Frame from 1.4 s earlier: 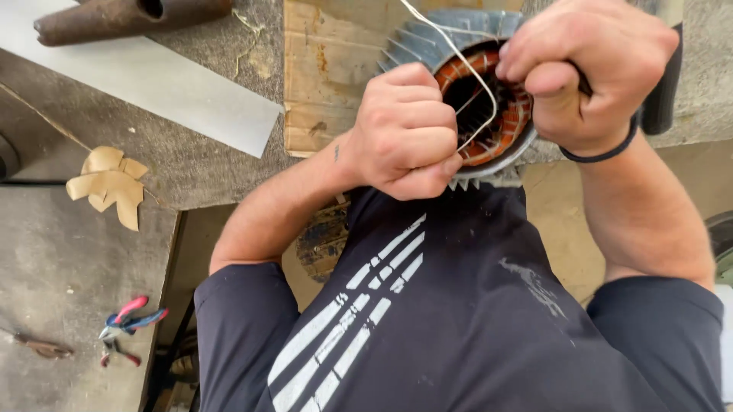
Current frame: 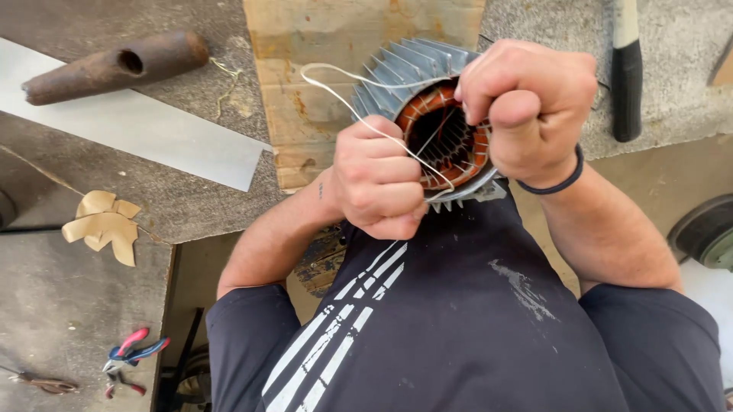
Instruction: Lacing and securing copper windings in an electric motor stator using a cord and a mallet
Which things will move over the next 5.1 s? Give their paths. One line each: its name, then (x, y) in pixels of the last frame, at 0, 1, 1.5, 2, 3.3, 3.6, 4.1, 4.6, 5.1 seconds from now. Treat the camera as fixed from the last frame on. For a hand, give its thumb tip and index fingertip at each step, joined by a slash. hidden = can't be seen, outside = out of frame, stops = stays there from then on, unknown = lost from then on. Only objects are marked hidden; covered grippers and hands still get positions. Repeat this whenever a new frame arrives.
finned motor stator with copper windings: (433, 120) (401, 72) (373, 67) (400, 90) (427, 97) (427, 92) (425, 84) (404, 80) (470, 83)
white lacing cord: (321, 82) (301, 122) (284, 144) (310, 130) (301, 129) (301, 127) (300, 127) (299, 131) (330, 101)
left hand: (420, 195)/(384, 201) (413, 196)/(381, 203) (411, 215)/(391, 203) (423, 203)/(403, 203) (418, 205)/(387, 210) (422, 209)/(396, 209) (419, 205)/(389, 208) (418, 200)/(387, 206) (489, 193)/(456, 197)
right hand: (519, 110)/(476, 119) (538, 112)/(475, 136) (402, 155)/(418, 150) (484, 167)/(458, 173) (585, 140)/(511, 156) (512, 182)/(482, 172) (598, 112)/(507, 172) (504, 156)/(512, 145) (572, 144)/(474, 71)

